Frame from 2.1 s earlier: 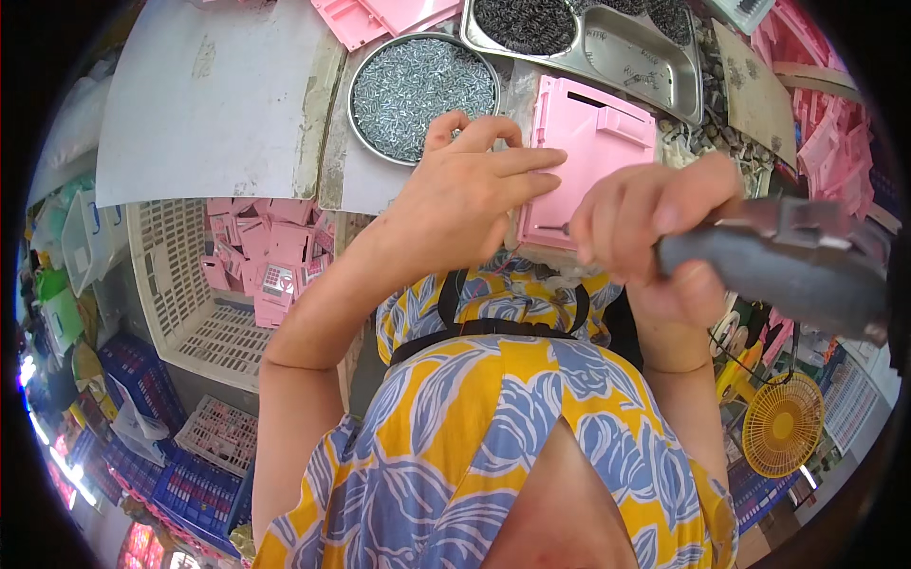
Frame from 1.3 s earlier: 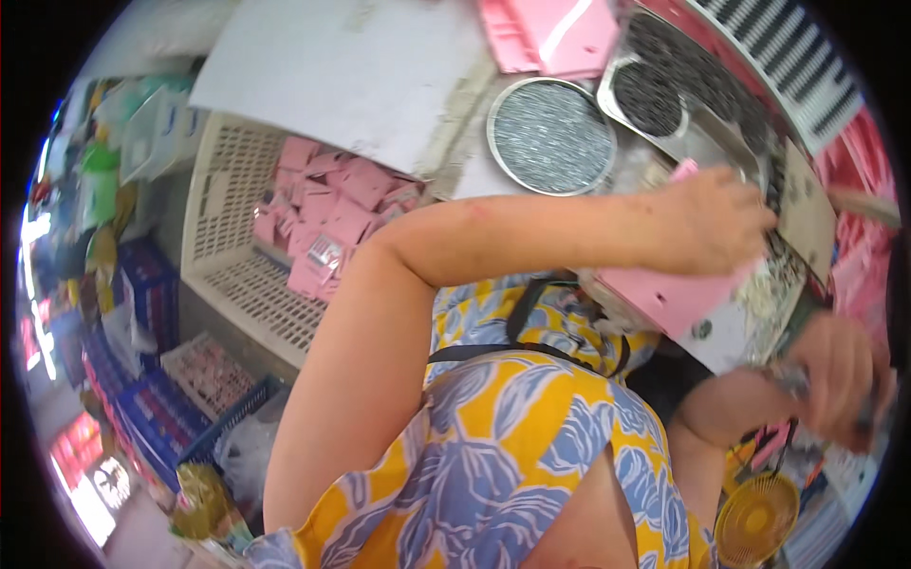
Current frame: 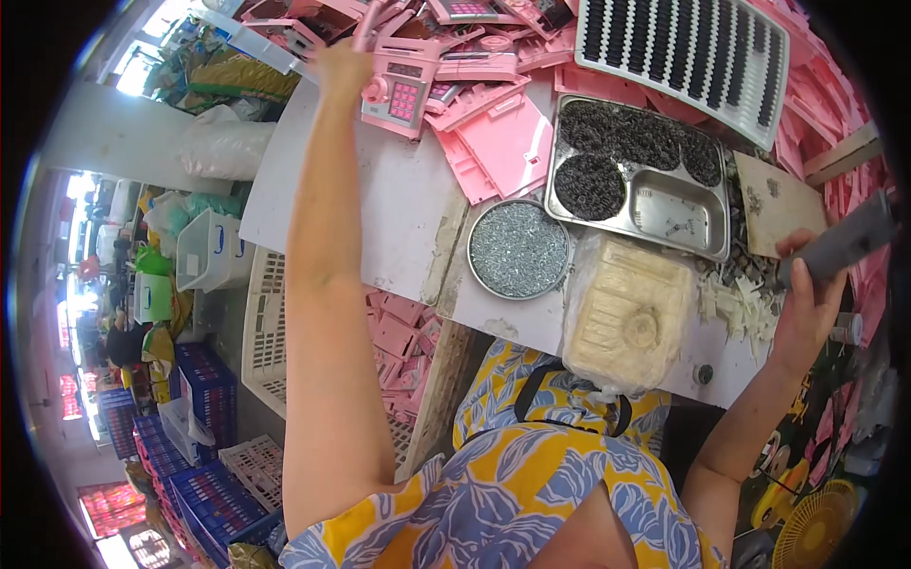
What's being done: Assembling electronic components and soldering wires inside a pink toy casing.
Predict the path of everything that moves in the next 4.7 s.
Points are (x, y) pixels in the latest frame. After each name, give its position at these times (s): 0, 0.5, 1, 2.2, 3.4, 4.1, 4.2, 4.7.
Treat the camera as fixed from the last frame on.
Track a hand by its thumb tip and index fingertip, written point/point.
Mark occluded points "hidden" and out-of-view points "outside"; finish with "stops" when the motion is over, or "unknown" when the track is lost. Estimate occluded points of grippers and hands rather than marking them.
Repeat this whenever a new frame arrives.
gray electric screwdriver: (843, 242) hidden hidden hidden hidden hidden hidden (648, 47)
open pink toy casing with circuit board: (366, 28) (614, 326) (637, 308) stops
left hand: (367, 58)/(354, 41) (563, 306)/(594, 307) (590, 279)/(624, 268) (610, 402)/(637, 392) (545, 397)/(539, 392) (520, 416)/(527, 404) (545, 393)/(553, 370) (557, 372)/(570, 360)
right hand: (796, 264)/(821, 219) (677, 263)/(618, 271) (689, 296)/(699, 272) (639, 350)/(647, 349) (578, 374)/(581, 355) (569, 366)/(584, 360) (572, 367)/(585, 362) (771, 173)/(775, 170)

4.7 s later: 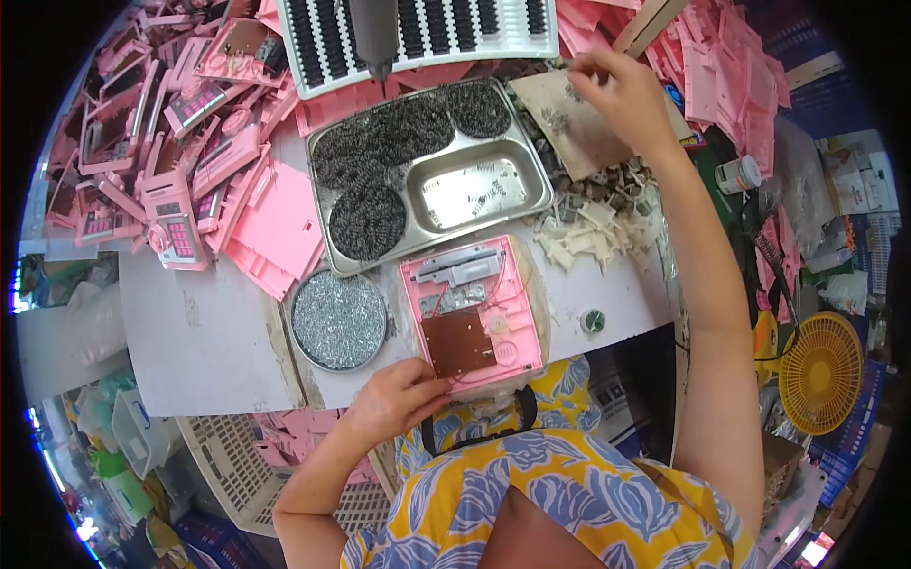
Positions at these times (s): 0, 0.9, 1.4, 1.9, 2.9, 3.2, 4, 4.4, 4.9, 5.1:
white plastic latch: hidden hidden hidden hidden (591, 225) (634, 259) (552, 347) (523, 364) (608, 332) (603, 320)
small metal coil spring: hidden hidden hidden hidden hidden hidden hidden (500, 365) (577, 343) (568, 324)
left hand: (445, 401)/(447, 386) (444, 395)/(446, 382) (444, 397)/(445, 382) (445, 397)/(446, 384) (434, 180)/(430, 173) (425, 156)/(420, 152) (482, 356)/(488, 332) (488, 366)/(504, 356) (509, 339)/(513, 325) (511, 336)/(513, 327)
right hand: (573, 80)/(577, 74) (581, 20)/outside (515, 356)/(515, 346) (514, 359)/(513, 348) (600, 235)/(604, 225) (621, 260)/(621, 242) (555, 357)/(556, 332) (546, 375)/(540, 361) (608, 351)/(602, 318) (602, 337)/(599, 304)

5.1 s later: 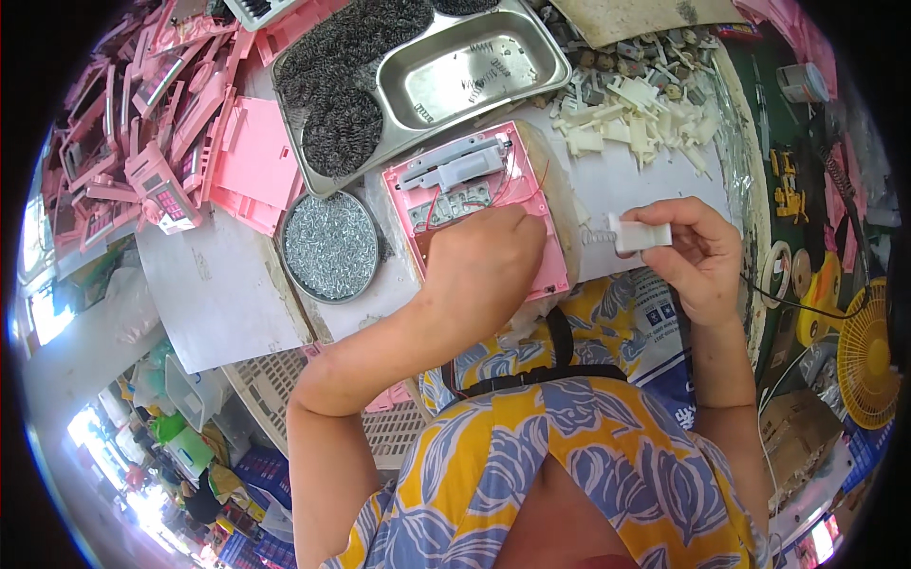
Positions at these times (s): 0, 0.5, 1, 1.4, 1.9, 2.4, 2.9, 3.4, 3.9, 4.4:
white plastic latch: (641, 235) (538, 230) (529, 231) (519, 230) (530, 230) stops
small metal coil spring: (596, 236) (512, 234) (506, 236) hidden hidden hidden hidden hidden hidden hidden
small gray solenoid: hidden hidden hidden hidden hidden (592, 150) (661, 152) (682, 125) (651, 154) (693, 171)
left hand: (529, 250)/(529, 238) (492, 285)/(498, 276) (499, 278)/(496, 266) (499, 287)/(506, 269) (503, 281)/(510, 260) (562, 148)/(553, 136) (604, 64)/(593, 54) (654, 106)/(647, 85) (585, 15)/(586, 0) outside
right hand: (642, 256)/(637, 210) (569, 240)/(557, 218) (559, 241)/(545, 217) (551, 245)/(536, 222) (600, 104)/(601, 86) (602, 157)/(591, 124) (645, 180)/(649, 132) (686, 153)/(676, 101) (656, 173)/(641, 133) (691, 196)/(684, 144)

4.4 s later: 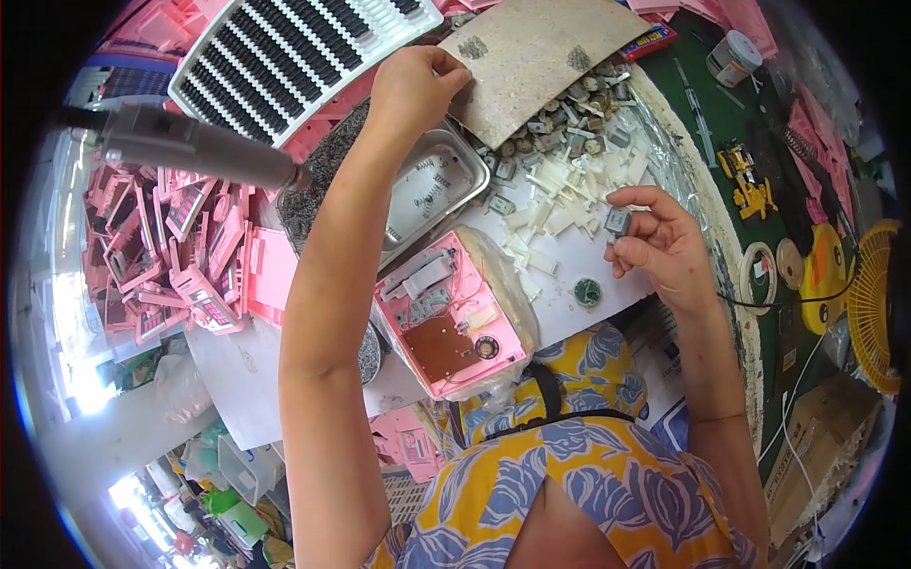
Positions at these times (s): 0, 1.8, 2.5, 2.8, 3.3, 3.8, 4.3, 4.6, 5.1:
small gray solenoid: (618, 220) (520, 342) (501, 371) (491, 373) (501, 355) (544, 315) (487, 282) (476, 280) (470, 283)
left hand: (466, 71)/(454, 67) (511, 364)/(489, 330) (486, 377)/(472, 365) (479, 375)/(466, 366) (460, 344)/(450, 328) (479, 298)/(468, 286) (428, 316)/(424, 316) (436, 318)/(426, 316) (435, 311)/(423, 310)
right hand: (618, 246)/(606, 197) (524, 364)/(506, 313) (506, 385)/(500, 360) (499, 386)/(488, 369) (515, 362)/(496, 351) (550, 325)/(543, 304) (505, 287)/(495, 265) (492, 281)/(480, 264) (487, 276)/(481, 261)

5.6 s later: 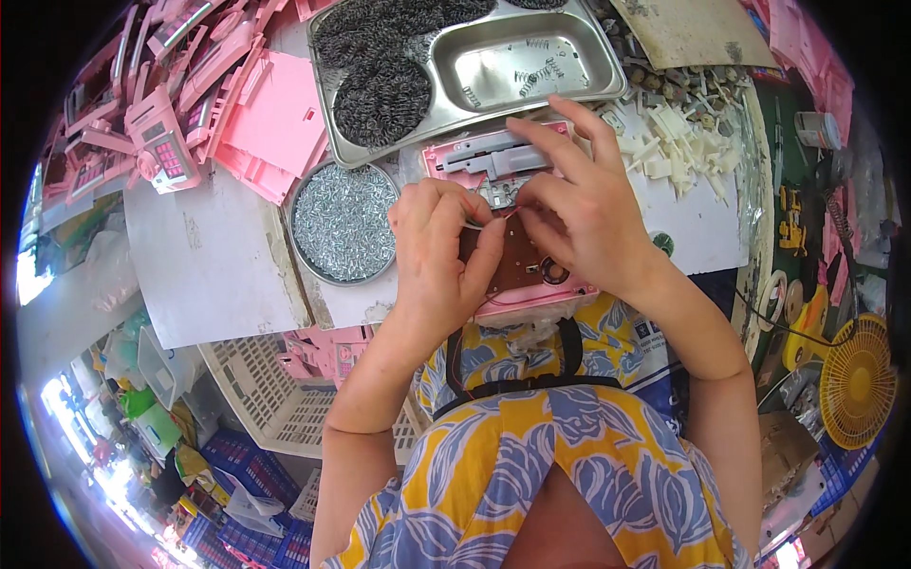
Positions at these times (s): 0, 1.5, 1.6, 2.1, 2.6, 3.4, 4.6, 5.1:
black-handled soldering iron: hidden hidden hidden hidden hidden hidden (695, 259) (661, 255)
left hand: (497, 228)/(484, 221) (553, 230)/(564, 203) (550, 225)/(557, 216) (517, 211)/(519, 203) (511, 211)/(512, 204) (493, 203)/(493, 195) (546, 208)/(545, 196) (541, 205)/(544, 196)
right hand: (536, 213)/(540, 198) (587, 222)/(592, 213) (585, 224)/(591, 216) (750, 157)/(753, 146) (767, 141)/(767, 132) (781, 178)/(781, 171) (703, 276)/(709, 248) (656, 270)/(664, 247)

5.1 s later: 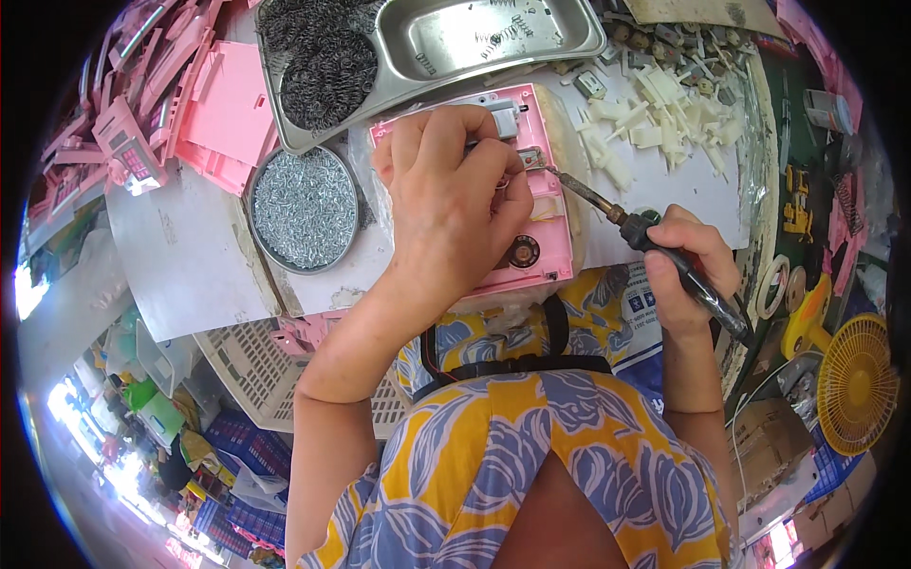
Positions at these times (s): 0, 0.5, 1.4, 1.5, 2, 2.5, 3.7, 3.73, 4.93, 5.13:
black-handled soldering iron: (648, 238) (640, 237) (629, 248) (622, 252) (655, 245) (655, 242) (624, 232) (624, 232) (663, 214) (661, 201)
left hand: (509, 179)/(510, 170) (507, 179)/(509, 169) (512, 179)/(505, 173) (512, 179)/(504, 174) (511, 179)/(505, 172) (509, 184)/(504, 175) (519, 168)/(511, 165) (519, 167)/(511, 164) (406, 215)/(400, 191) (437, 178)/(437, 172)
right hand: (641, 254)/(651, 228) (633, 251)/(643, 226) (618, 261)/(634, 241) (610, 264)/(625, 250) (641, 260)/(661, 241) (639, 256)/(660, 238) (608, 246)/(622, 227) (609, 245)/(623, 227) (651, 231)/(673, 208) (650, 226)/(672, 190)

